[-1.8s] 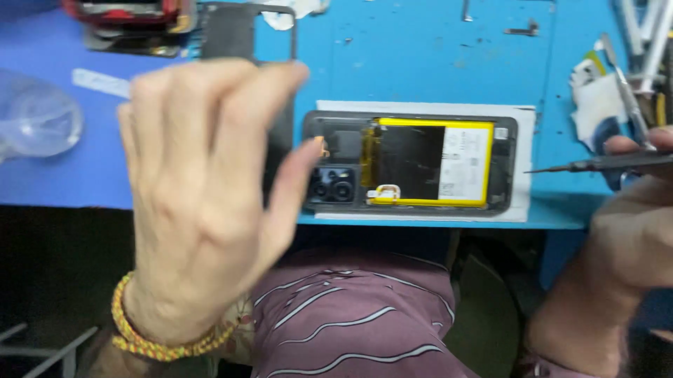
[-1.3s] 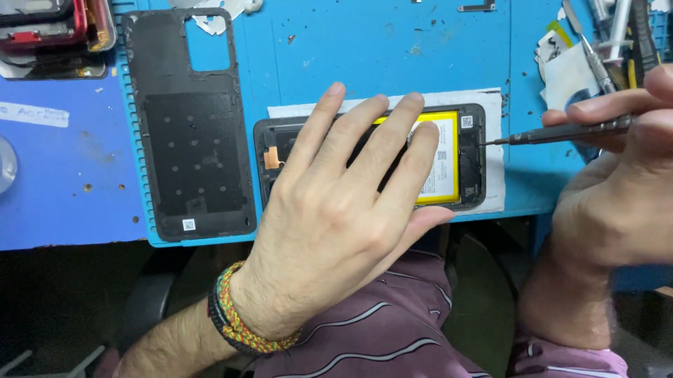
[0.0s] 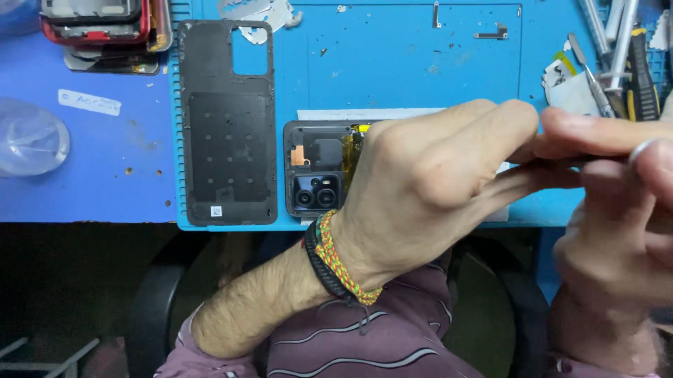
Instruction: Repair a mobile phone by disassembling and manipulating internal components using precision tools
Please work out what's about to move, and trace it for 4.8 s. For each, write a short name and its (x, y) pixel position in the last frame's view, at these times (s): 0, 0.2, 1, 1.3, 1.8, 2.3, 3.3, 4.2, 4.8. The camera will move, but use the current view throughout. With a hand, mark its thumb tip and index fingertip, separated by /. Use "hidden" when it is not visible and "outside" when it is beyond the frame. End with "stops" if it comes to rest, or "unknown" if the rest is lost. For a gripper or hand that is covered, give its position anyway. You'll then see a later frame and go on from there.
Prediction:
dark precision screwdriver: (578, 161) (576, 153) (587, 141) (580, 146) (582, 153) (609, 159) (606, 160) (583, 150) (580, 143)
left hand: (572, 177)/(530, 154) (560, 189)/(575, 120) (484, 144)/(525, 90) (460, 131)/(460, 157) (479, 132)/(481, 166) (496, 133)/(493, 176) (444, 126)/(444, 155) (469, 212)/(452, 128) (465, 151)/(465, 145)
right hand: (641, 150)/(574, 119) (645, 160)/(609, 160) (659, 138)/(634, 80) (643, 138)/(596, 93) (655, 156)/(622, 160) (660, 155)/(634, 142) outside/(652, 128) (670, 144)/(614, 134) (633, 153)/(611, 139)

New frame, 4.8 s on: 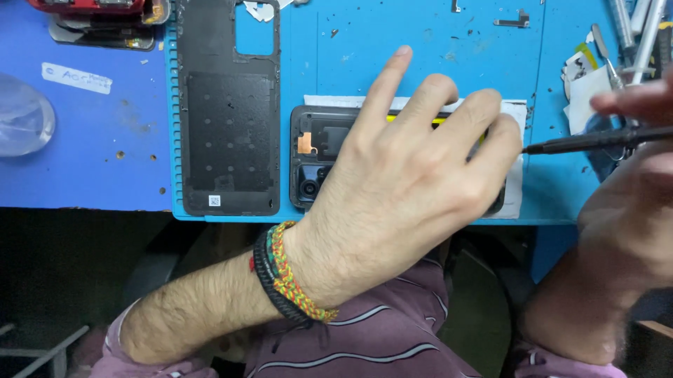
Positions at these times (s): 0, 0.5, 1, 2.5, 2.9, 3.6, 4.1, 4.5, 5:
opened smartphone with yellow-edged battery: (399, 160) (400, 162) (400, 164) (416, 164) (416, 165) (392, 156) (390, 158) stops
dark precision screwdriver: (599, 140) (614, 123) (603, 135) (651, 136) (650, 138) (585, 173) (574, 169) (594, 194) (567, 172)
left hand: (483, 144)/(485, 138) (464, 158)/(477, 181) (471, 152)/(455, 185) (510, 103)/(520, 134) (542, 224)/(545, 98) (493, 218)/(511, 91) stops
right hand: (658, 151)/(632, 136) outside/(662, 52) outside/(641, 110) outside (603, 116)/(625, 91) (572, 159)/(553, 122) (572, 158)/(545, 123) (588, 183)/(562, 142) (577, 141)/(546, 122)

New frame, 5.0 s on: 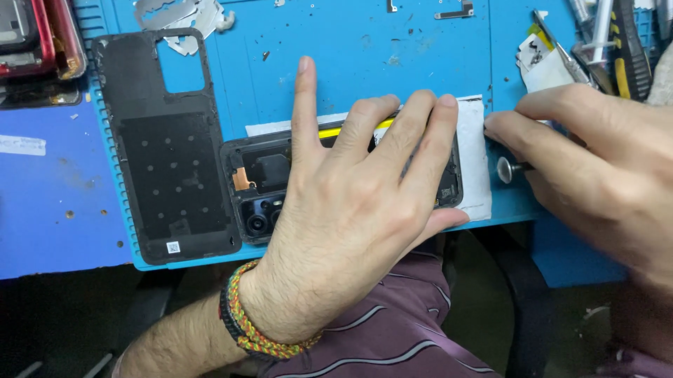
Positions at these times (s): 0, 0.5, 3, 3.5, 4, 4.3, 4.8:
dark precision screwdriver: (524, 166) (595, 129) hidden hidden (623, 136) (582, 137) (558, 136)
left hand: (456, 221)/(445, 96) (464, 233)/(471, 94) (223, 252)/(256, 245) (560, 176)/(554, 225) (427, 220)/(364, 129) (451, 237)/(396, 132) (448, 236)/(398, 135)
right hand: (530, 133)/(496, 115) (554, 80)/(559, 77) unknown

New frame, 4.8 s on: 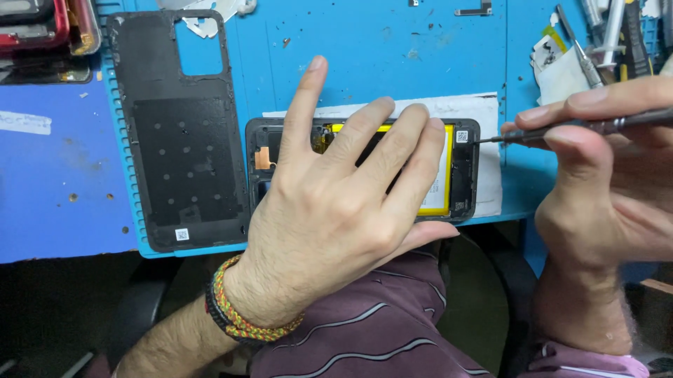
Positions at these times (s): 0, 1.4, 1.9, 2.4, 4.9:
opened smartphone with yellow-edged battery: (363, 170) (369, 173) (369, 167) (370, 164) (354, 182)
dark precision screwdriver: (589, 128) (601, 117) (588, 118) (576, 118) (592, 106)
left hand: (472, 226)/(431, 123) (510, 140)/(566, 107) (458, 127)/(459, 166) (473, 124)/(471, 170) (386, 219)/(349, 141)
right hand: (572, 111)/(576, 98) (663, 111)/outside unknown

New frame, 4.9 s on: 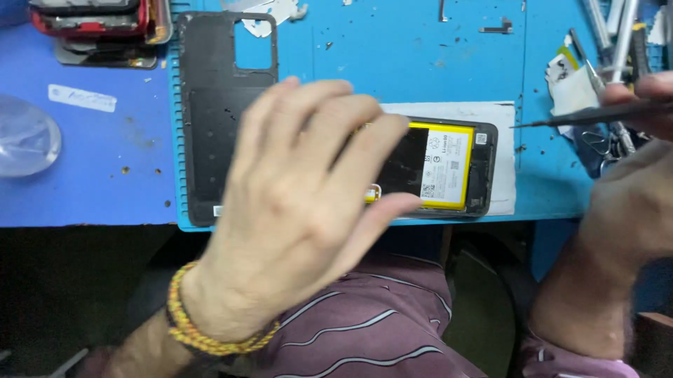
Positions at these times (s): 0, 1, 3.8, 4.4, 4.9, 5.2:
opened smartphone with yellow-edged battery: (387, 165) (387, 165) (383, 146) (380, 156) (380, 156) (389, 156)
dark precision screwdriver: (605, 114) (570, 94) hidden hidden (595, 159) (590, 165)
left hand: (419, 197)/(393, 124) (561, 117)/(558, 86) (495, 102)/(481, 106) (206, 108)/(182, 107) (400, 219)/(394, 148) (445, 207)/(434, 137)
right hand: outside/(645, 84) (628, 59)/(639, 33) unknown

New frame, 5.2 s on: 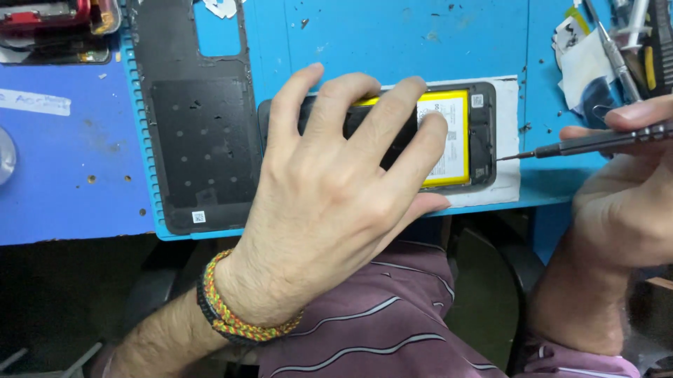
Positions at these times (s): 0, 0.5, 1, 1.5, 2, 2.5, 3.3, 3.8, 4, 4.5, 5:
dark precision screwdriver: (599, 142) (598, 120) (599, 121) (616, 103) (612, 118) (611, 99) (611, 111) (624, 122) (620, 126) (625, 124) outside
left hand: (443, 198)/(426, 125) (441, 198)/(427, 112) (476, 182)/(473, 100) (589, 151)/(526, 95) (607, 132)/(576, 104) (506, 137)/(533, 74) (502, 111)/(496, 145) (530, 102)/(520, 135) (536, 95)/(520, 127) (543, 103)/(518, 135) (455, 174)/(450, 81)
right hand: outside/(629, 116) outside/(627, 100) (636, 121)/(665, 44) outside (658, 114)/outside outside outside/(661, 86) outside/(658, 97) outside/(642, 102) outside/(650, 95) outside

